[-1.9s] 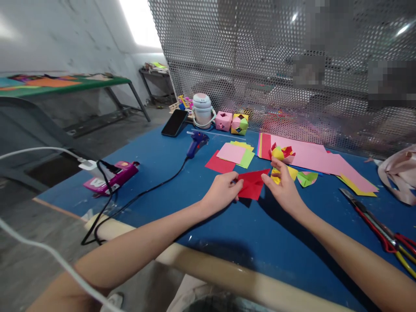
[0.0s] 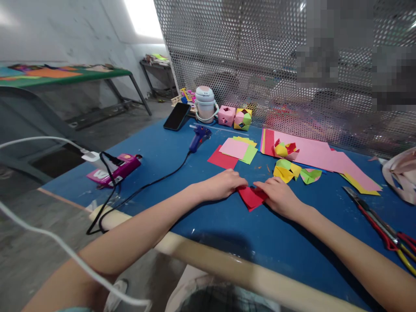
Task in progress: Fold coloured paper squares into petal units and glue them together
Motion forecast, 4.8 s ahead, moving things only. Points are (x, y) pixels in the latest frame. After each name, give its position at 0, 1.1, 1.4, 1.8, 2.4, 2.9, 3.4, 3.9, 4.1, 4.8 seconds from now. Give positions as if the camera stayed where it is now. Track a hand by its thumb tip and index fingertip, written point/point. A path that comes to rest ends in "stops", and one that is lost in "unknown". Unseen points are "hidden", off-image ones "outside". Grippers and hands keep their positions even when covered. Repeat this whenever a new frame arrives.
red origami paper: (252, 198) (256, 184) (255, 186) (252, 189) (248, 190) (247, 192) (247, 199) (253, 189) (253, 192) (252, 192)
left hand: (238, 186)/(246, 189) (246, 182)/(246, 183) (246, 181)/(247, 173) (244, 182)/(246, 180) (237, 183)/(239, 182) (232, 182)/(240, 183) (238, 189)/(244, 191) (247, 189)/(246, 185) (248, 193)/(248, 183) (252, 189)/(255, 179)
right hand: (263, 194)/(253, 186) (265, 178)/(268, 166) (264, 182)/(264, 165) (261, 183)/(261, 166) (254, 189)/(253, 172) (256, 190)/(250, 180) (258, 196)/(252, 191) (262, 185)/(257, 180) (261, 183)/(258, 176) (266, 184)/(267, 178)

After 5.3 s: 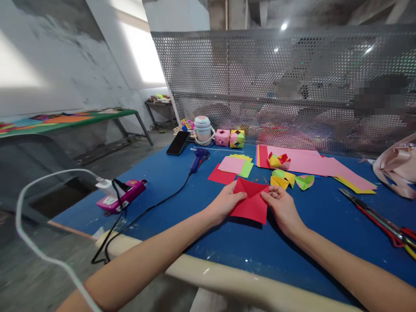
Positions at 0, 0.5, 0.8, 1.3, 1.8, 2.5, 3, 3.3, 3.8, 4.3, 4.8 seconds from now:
red origami paper: (250, 200) (255, 210) (256, 215) (251, 209) (251, 210) stops
left hand: (250, 197)/(252, 188) (253, 200)/(256, 198) (256, 204)/(256, 209) (252, 201)/(253, 206) (252, 195)/(252, 197) (250, 193)/(251, 199) (249, 205)/(250, 206) (250, 205)/(251, 207) (244, 204)/(255, 203) (245, 204)/(254, 202) (251, 206)/(253, 202)
right hand: (262, 192)/(267, 191) (261, 192)/(263, 194) (257, 197)/(258, 199) (257, 201)/(255, 201) (257, 201)/(256, 204) (254, 204)/(257, 210) (255, 203)/(256, 207) (255, 203)/(255, 204) (261, 205)/(252, 206) (262, 207)/(251, 207) (259, 205)/(251, 204)

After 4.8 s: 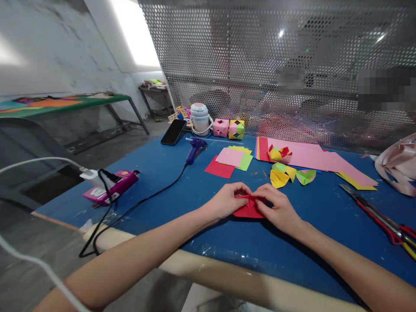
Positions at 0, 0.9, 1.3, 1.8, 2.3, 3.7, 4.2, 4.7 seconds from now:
left hand: (250, 201)/(252, 197) (246, 200)/(248, 202) (242, 199)/(252, 198) (245, 204)/(248, 205) (243, 206)/(250, 206) (245, 200)/(254, 199) (249, 195)/(253, 202) (249, 198)/(250, 205)

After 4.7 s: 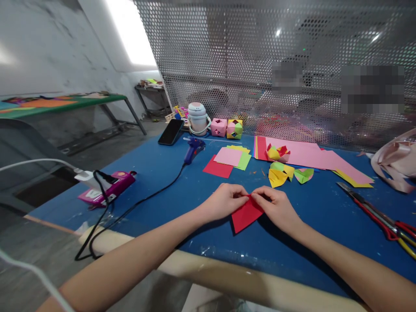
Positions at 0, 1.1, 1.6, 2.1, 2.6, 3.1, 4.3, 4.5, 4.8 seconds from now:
red origami paper: (246, 213) (249, 199) (251, 199) (250, 204) (251, 204) (253, 204) (252, 213) (251, 204) (250, 201)
left hand: (248, 198)/(248, 204) (240, 193)/(237, 194) (240, 196)/(237, 195) (243, 196)/(239, 194) (243, 196)/(241, 195) (245, 199)/(252, 197) (245, 200)/(245, 206) (244, 194)/(245, 199) (242, 192)/(242, 196)
right hand: (254, 195)/(250, 200) (252, 194)/(250, 193) (254, 192)/(253, 190) (256, 197)/(251, 200) (254, 193)/(251, 190) (254, 193)/(252, 194) (249, 196)/(247, 196) (253, 192)/(251, 197) (254, 192)/(252, 197)

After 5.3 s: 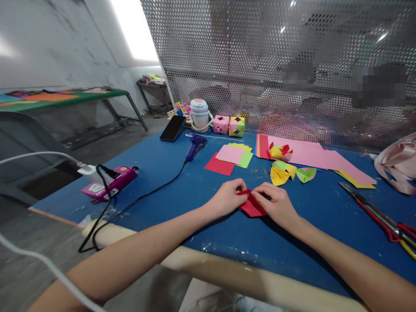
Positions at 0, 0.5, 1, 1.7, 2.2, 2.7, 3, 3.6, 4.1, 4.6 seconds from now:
red origami paper: (252, 205) (250, 196) (251, 201) (248, 187) stops
left hand: (246, 196)/(246, 197) (242, 192)/(244, 192) (248, 198)/(246, 199) (238, 177)/(241, 168) (254, 193)/(256, 196) (253, 204)/(258, 210) (253, 211)/(258, 213) (256, 216)/(258, 220) (257, 197)/(251, 204) (261, 213)/(253, 218)
right hand: (255, 194)/(252, 198) (254, 193)/(252, 188) (257, 190)/(253, 192) (272, 187)/(269, 192) (254, 197)/(253, 198) (252, 210)/(256, 210) (255, 213)/(257, 216) (256, 223)/(257, 222) (257, 201)/(253, 196) (256, 207)/(255, 214)

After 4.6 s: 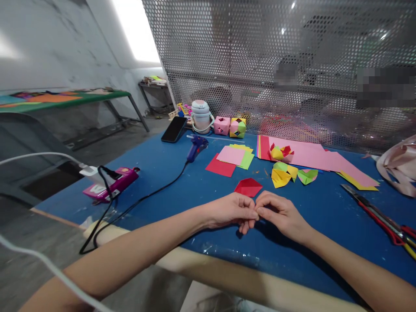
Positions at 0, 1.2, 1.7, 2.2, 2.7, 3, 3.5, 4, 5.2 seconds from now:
left hand: (262, 215)/(254, 220) (245, 184)/(250, 173) (244, 178)/(247, 181) (245, 180)/(246, 179) (248, 182)/(249, 185) (248, 183)/(250, 187) (245, 181)/(250, 182) (245, 185)/(250, 183) (250, 181)/(250, 184)

